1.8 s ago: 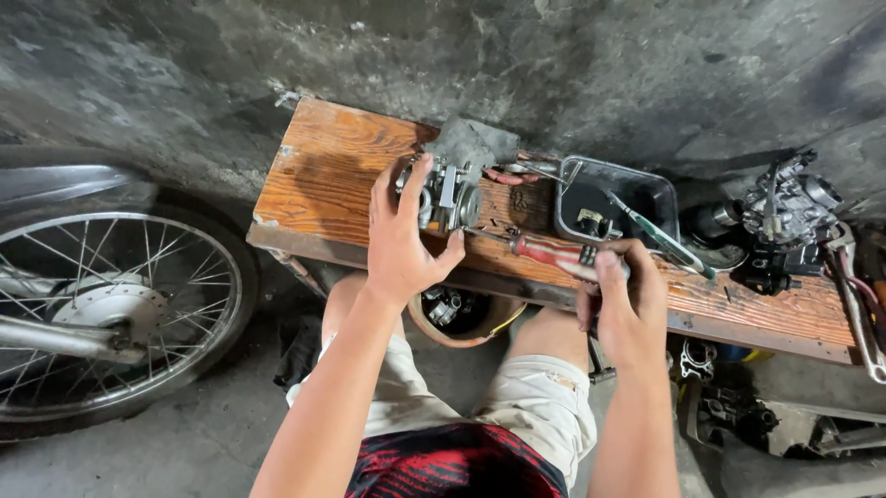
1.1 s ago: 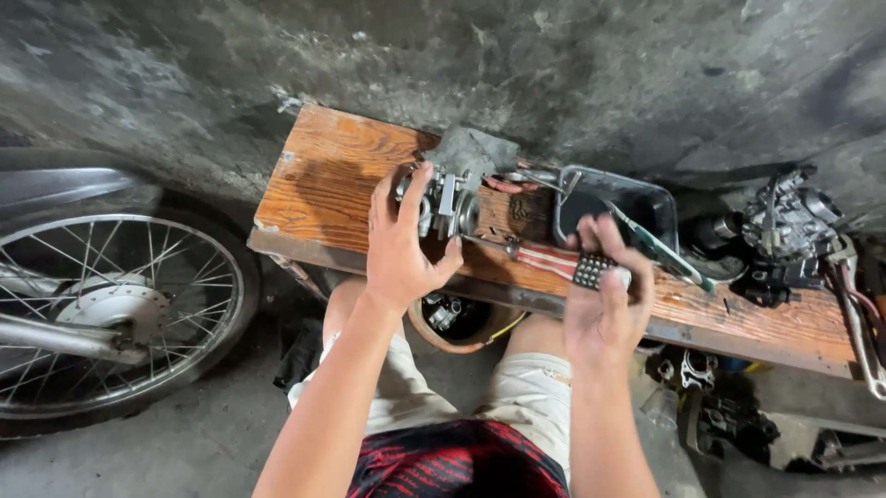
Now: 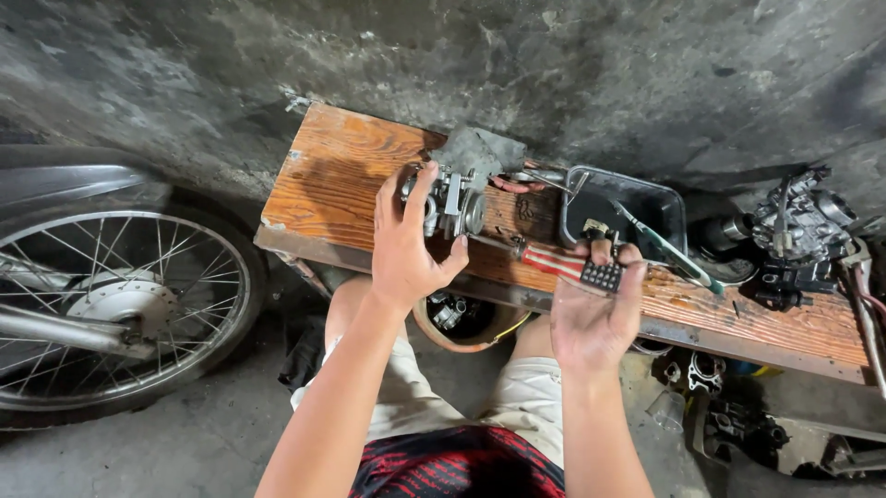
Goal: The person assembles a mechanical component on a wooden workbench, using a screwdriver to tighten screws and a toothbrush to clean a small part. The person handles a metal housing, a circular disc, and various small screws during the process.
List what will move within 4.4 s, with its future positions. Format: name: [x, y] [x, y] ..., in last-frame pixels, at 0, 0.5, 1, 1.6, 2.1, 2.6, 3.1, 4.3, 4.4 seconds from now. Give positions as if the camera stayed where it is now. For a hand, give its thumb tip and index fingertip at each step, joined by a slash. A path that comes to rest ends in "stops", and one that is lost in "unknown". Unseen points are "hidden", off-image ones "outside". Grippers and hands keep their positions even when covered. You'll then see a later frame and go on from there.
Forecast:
silver metal carburetor: [447, 203] [450, 204] [448, 203] [446, 206] [448, 203] [449, 202] [469, 188] [467, 195] [467, 196]
stars-and-stripes screwdriver: [563, 263] [566, 262] [563, 256] [562, 251] [566, 244] [568, 240] [587, 235] [581, 241] [580, 241]
left hand: [464, 241]/[434, 167] [464, 240]/[436, 169] [462, 241]/[433, 169] [464, 245]/[429, 170] [464, 243]/[433, 170] [471, 237]/[434, 160] [485, 230]/[458, 146] [488, 235]/[454, 158] [489, 235]/[454, 158]
right hand: [646, 270]/[627, 257] [646, 271]/[629, 256] [596, 274]/[612, 247] [609, 251]/[598, 253] [628, 234]/[613, 252] [616, 253]/[603, 227] [650, 224]/[614, 242] [639, 239]/[614, 232] [643, 234]/[610, 238]

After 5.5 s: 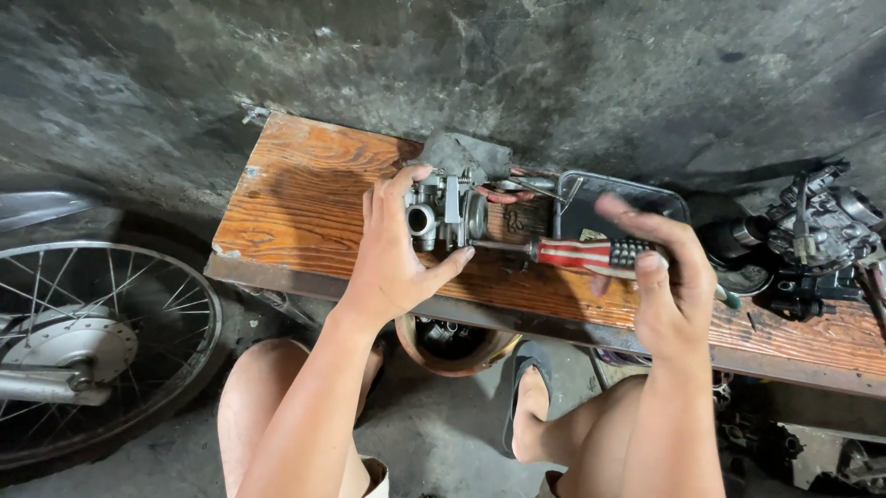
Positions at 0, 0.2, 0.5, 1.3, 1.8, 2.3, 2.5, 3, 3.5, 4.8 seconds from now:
left hand: [468, 256]/[428, 169] [468, 257]/[428, 169] [467, 257]/[427, 169] [450, 246]/[429, 168] stops
right hand: [653, 250]/[626, 221] [641, 269]/[619, 223] [641, 248]/[612, 272] [649, 243]/[614, 248] [625, 258]/[615, 265] [624, 281]/[630, 219] [637, 249]/[612, 235] [634, 261]/[604, 250] [638, 264]/[614, 253] [637, 253]/[613, 259]

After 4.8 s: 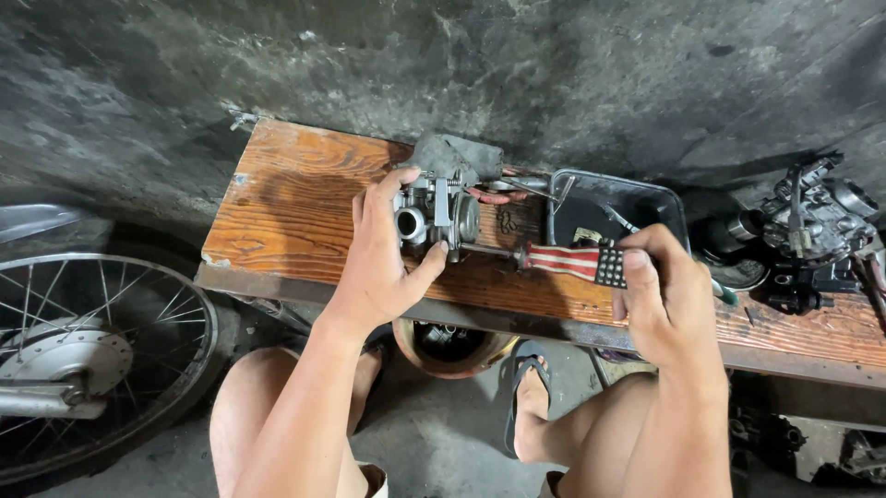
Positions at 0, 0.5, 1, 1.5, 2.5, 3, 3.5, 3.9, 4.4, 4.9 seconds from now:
right hand: [629, 250]/[605, 256] [626, 261]/[604, 274] [615, 269]/[613, 221] [621, 254]/[604, 279] [632, 247]/[601, 251] [609, 253]/[606, 264] [612, 262]/[603, 255] [616, 256]/[601, 271] [608, 266]/[602, 259] [605, 269]/[596, 259]

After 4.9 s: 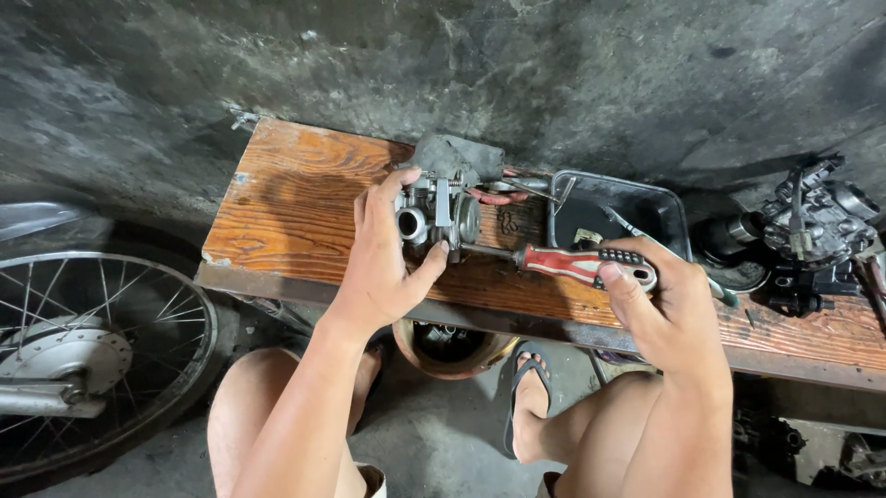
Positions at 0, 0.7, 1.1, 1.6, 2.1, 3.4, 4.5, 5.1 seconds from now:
stars-and-stripes screwdriver: [563, 263] [563, 264] [564, 265] [596, 259] [590, 302] [644, 223] [613, 219] [570, 301]
left hand: [437, 250]/[414, 173] [437, 249]/[414, 171] [441, 249]/[417, 173] [439, 250]/[413, 174] [438, 254]/[415, 177] [460, 237]/[412, 179] [456, 253]/[403, 174] [399, 212]/[395, 169]
right hand: [610, 271]/[601, 261] [619, 257]/[618, 296] [619, 250]/[621, 316] [670, 241]/[646, 253] [624, 277]/[616, 273] [751, 205]/[700, 205] [705, 189]/[663, 200] [582, 225]/[558, 258]

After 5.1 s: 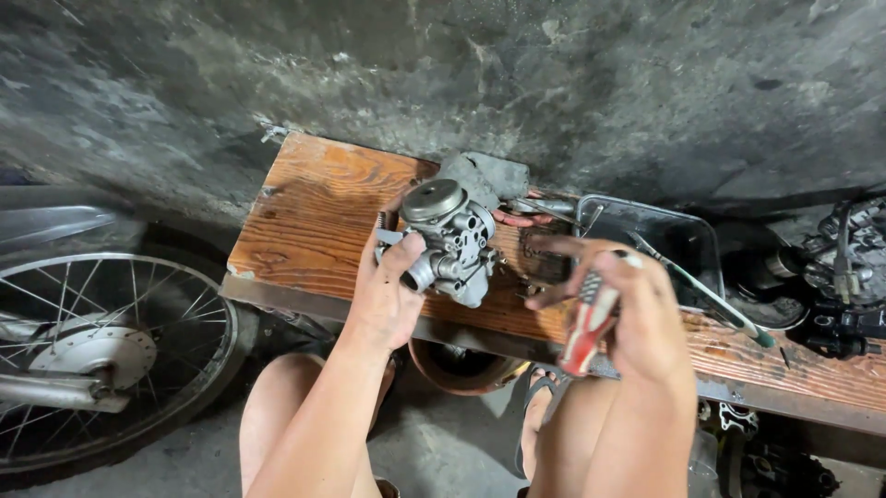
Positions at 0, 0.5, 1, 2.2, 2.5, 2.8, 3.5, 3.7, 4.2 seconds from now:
silver metal carburetor: [446, 241] [448, 242] [455, 238] [459, 245] [459, 241] [475, 237] stops
stars-and-stripes screwdriver: [587, 332] [553, 326] [644, 293] [458, 182] stops
green and white toothbrush: [703, 290] [703, 290] [703, 290] [703, 290] [703, 290] [703, 290] [788, 287] [812, 279] [814, 287]
left hand: [416, 236]/[415, 191] [450, 247]/[431, 200] [426, 226]/[422, 200] [429, 220]/[428, 196] [427, 216]/[433, 196] [502, 285]/[502, 267] [654, 271]/[659, 271] [650, 276]/[652, 270] [667, 254]/[665, 257]
right hand: [604, 261]/[577, 292] [563, 253]/[547, 295] [746, 241]/[678, 258] [488, 204]/[490, 178] [559, 199]/[556, 173] [776, 263]/[773, 249] [750, 296]/[767, 276] [786, 283]/[790, 264] [811, 287]/[792, 274]

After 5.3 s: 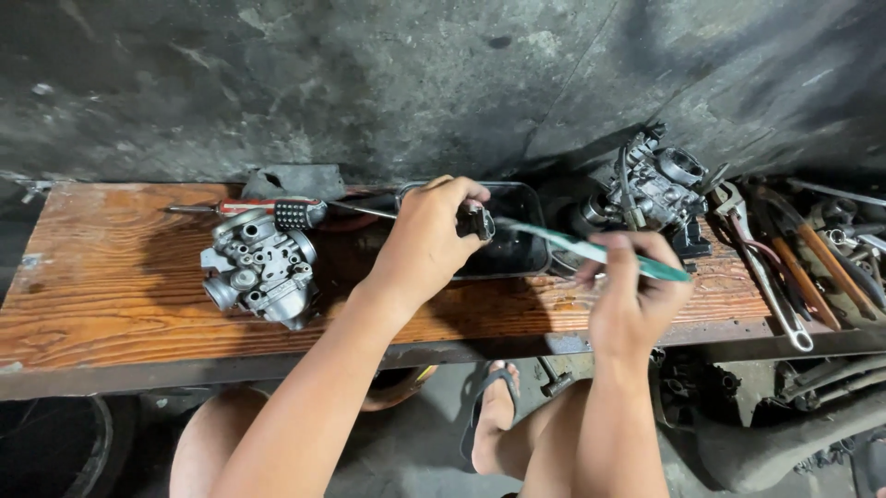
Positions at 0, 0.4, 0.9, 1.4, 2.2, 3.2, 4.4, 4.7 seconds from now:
green and white toothbrush: [595, 252] [577, 257] [605, 249] [584, 250] [580, 261] [559, 250] [550, 261] [560, 265]
left hand: [478, 239]/[487, 199] [479, 250]/[494, 204] [481, 249]/[484, 197] [484, 252]/[478, 199] [474, 237]/[472, 186] [490, 236]/[470, 202] stops
right hand: [617, 233]/[593, 243] [605, 258]/[590, 254] [647, 251]/[626, 244] [629, 253]/[609, 250] [601, 251]/[586, 259] [574, 260]/[577, 264] [576, 271]/[578, 276] [592, 274]/[591, 279]

